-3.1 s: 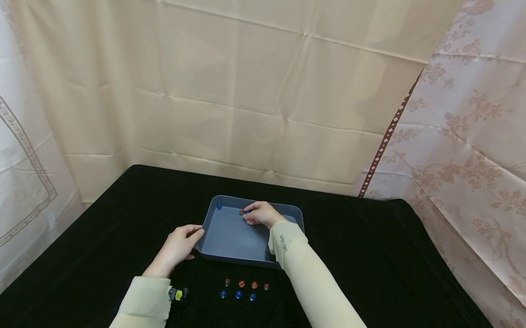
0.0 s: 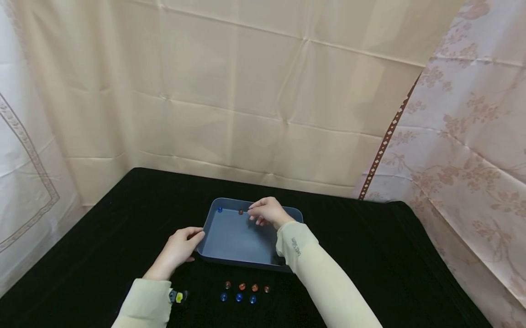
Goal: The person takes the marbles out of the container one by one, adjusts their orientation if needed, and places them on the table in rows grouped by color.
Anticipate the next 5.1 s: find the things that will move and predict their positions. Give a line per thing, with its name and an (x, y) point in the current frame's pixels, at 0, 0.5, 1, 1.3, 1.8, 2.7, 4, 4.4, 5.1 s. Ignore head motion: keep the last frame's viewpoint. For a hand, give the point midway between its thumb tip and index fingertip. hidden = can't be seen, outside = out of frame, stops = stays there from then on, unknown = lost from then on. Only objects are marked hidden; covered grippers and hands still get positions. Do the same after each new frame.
blue glass marble: (251, 210) (256, 207) (259, 212) (258, 217) (259, 224) (262, 236) (283, 257) (286, 266) (280, 282)
right hand: (249, 211) (254, 207) (258, 215) (258, 219) (258, 226) (262, 237) (280, 258) (283, 268) (278, 285)

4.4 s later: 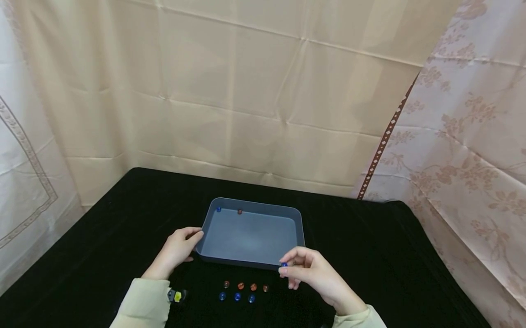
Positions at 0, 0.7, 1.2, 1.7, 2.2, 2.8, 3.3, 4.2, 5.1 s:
blue glass marble: (284, 265) (279, 282) (274, 286) (273, 288) (273, 291) (268, 294) (266, 295) stops
right hand: (281, 267) (276, 284) (273, 287) (271, 290) (270, 293) (265, 298) (263, 300) (263, 302) (255, 283)

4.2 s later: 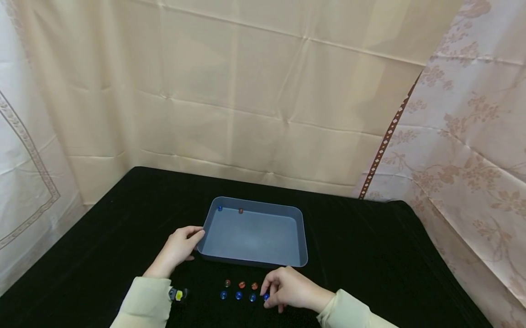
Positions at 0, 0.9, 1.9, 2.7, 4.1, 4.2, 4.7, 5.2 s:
right hand: (264, 301) (256, 282) (253, 254) (254, 233) (253, 214) (253, 214) (253, 210) (249, 210)

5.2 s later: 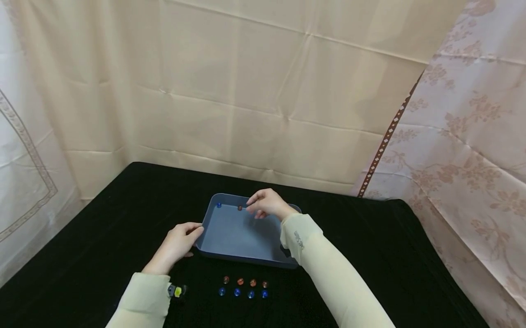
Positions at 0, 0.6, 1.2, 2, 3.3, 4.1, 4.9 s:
right hand: (248, 208) (246, 209) (243, 210) (239, 211) (238, 216) stops

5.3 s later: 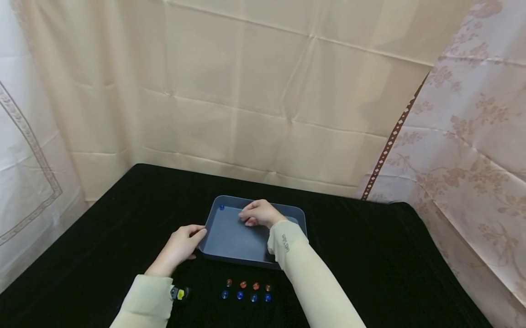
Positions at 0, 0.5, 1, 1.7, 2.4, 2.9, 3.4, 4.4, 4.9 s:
red glass marble: (242, 213) (242, 205) (245, 202) (249, 200) (249, 204) (252, 207) (254, 212) (259, 232) (264, 242)
right hand: (241, 215) (241, 208) (244, 204) (248, 201) (248, 204) (251, 207) (252, 212) (258, 232) (265, 242)

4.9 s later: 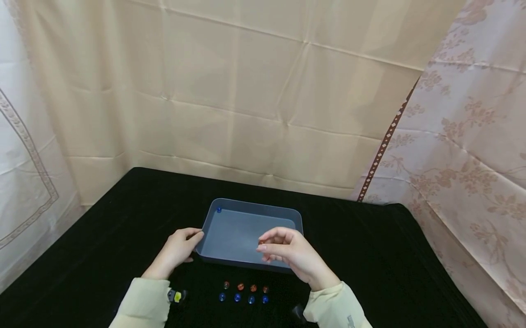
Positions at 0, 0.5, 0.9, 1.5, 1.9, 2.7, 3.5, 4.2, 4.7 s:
red glass marble: (261, 243) (268, 252) (271, 260) (275, 272) (277, 277) (281, 284) (278, 290) stops
right hand: (262, 243) (267, 253) (271, 261) (273, 272) (276, 278) (280, 285) (277, 291) stops

